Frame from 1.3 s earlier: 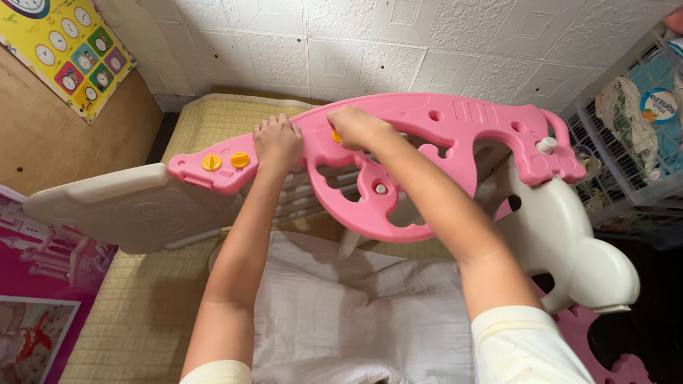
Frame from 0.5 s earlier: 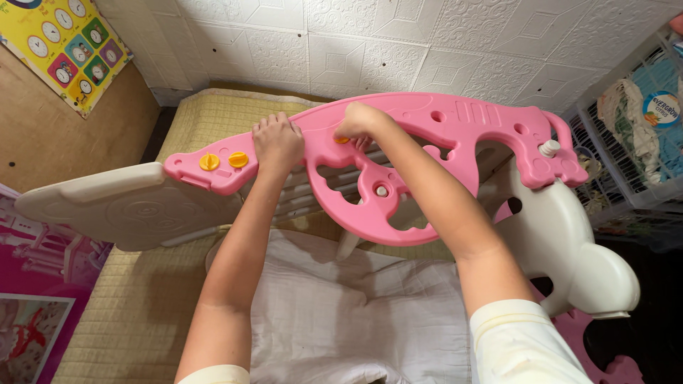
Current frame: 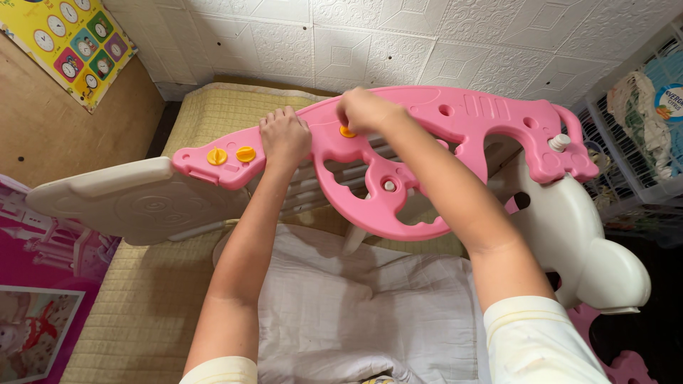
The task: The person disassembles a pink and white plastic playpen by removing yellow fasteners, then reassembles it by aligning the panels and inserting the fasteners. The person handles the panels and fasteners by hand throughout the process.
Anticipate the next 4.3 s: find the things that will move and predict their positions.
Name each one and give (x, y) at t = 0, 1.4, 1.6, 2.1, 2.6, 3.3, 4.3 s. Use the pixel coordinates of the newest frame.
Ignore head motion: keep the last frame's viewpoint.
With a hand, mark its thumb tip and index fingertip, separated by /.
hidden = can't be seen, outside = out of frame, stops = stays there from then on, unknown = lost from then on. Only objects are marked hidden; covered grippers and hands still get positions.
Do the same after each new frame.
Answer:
right hand: (352, 128)/(347, 127) (351, 135)/(358, 129) (349, 127)/(343, 128) (341, 134)/(357, 131) (337, 136)/(341, 112) (348, 133)/(356, 124) (358, 123)/(355, 123)

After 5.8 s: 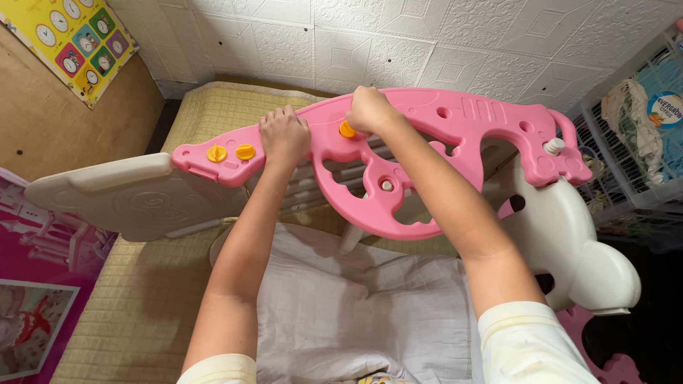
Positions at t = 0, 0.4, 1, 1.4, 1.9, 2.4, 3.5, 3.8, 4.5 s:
yellow plastic screw cap: (347, 129) (342, 130) (348, 117) (515, 111) (661, 315) hidden hidden hidden hidden
yellow plastic screw cap: (245, 153) (245, 153) (245, 153) (245, 153) (245, 153) (245, 153) (251, 139) (252, 136) hidden
left hand: (300, 118)/(289, 117) (299, 118)/(289, 117) (298, 118)/(288, 117) (296, 117)/(286, 117) (289, 119)/(277, 112) (294, 114)/(285, 111) (269, 130)/(258, 125) (260, 139)/(246, 133) (252, 138)/(248, 147)
right hand: (351, 118)/(362, 123) (340, 136)/(348, 118) (350, 132)/(349, 114) (512, 118)/(518, 99) (655, 312)/(672, 317) (555, 343)/(566, 354) (322, 145)/(321, 126) (309, 148)/(309, 125) (308, 148)/(309, 126)

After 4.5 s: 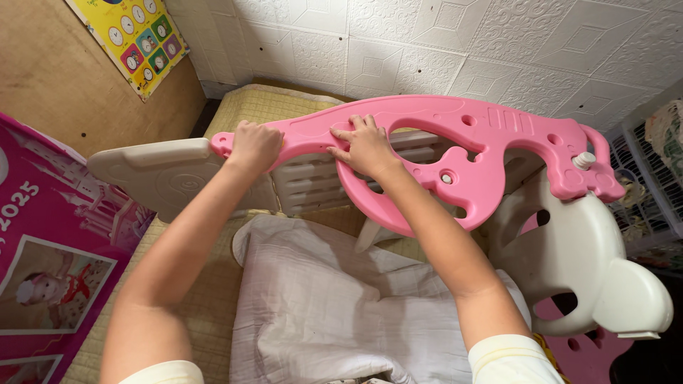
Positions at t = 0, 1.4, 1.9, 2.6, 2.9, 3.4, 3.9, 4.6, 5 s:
left hand: (277, 139)/(272, 147) (278, 132)/(268, 131) (269, 143)/(269, 137) (266, 144)/(274, 135) (276, 139)/(267, 136) (262, 140)/(274, 133) (274, 128)/(262, 128) (276, 135)/(268, 133) (267, 140)/(271, 134)

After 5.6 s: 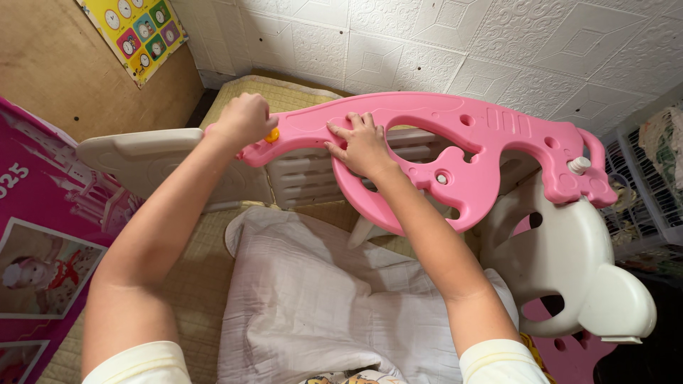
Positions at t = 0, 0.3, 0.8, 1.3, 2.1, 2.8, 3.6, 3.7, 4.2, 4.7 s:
yellow plastic screw cap: (272, 134) (271, 135) (272, 134) (271, 134) (385, 121) (508, 136) outside hidden hidden hidden
left hand: (271, 121)/(265, 123) (265, 135)/(270, 130) (275, 122)/(261, 121) (263, 130)/(262, 127) (366, 114)/(368, 106) (357, 125)/(335, 96) (360, 126)/(336, 93) (359, 127)/(336, 93) (356, 127)/(331, 96) (331, 110)/(321, 86)
right hand: (326, 147)/(329, 127) (327, 148)/(330, 127) (328, 147)/(330, 126) (327, 148)/(330, 128) (371, 121)/(375, 110) (488, 133)/(494, 132) outside outside (627, 378)/(636, 382) (603, 158)/(610, 145)

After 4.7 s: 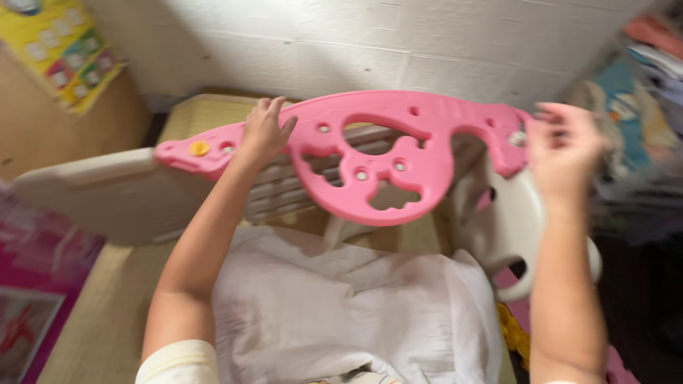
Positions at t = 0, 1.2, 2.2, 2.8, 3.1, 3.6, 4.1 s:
yellow plastic screw cap: (198, 148) hidden (215, 143) stops
left hand: (295, 119)/(283, 97) (214, 149)/(213, 150) (215, 150)/(216, 142) (216, 140)/(211, 137) (213, 136)/(209, 131) (210, 154)/(214, 141) (217, 140)/(207, 150)
right hand: (540, 130)/(544, 117) (297, 154)/(299, 125) stops

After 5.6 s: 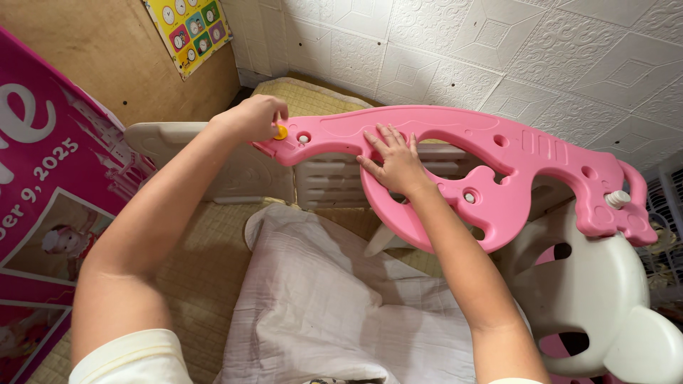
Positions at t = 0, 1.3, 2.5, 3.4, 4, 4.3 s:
left hand: (277, 132)/(282, 120) (282, 128)/(271, 124) (267, 132)/(277, 126) (272, 133)/(276, 127) (269, 114)/(279, 114) (269, 130)/(277, 127)

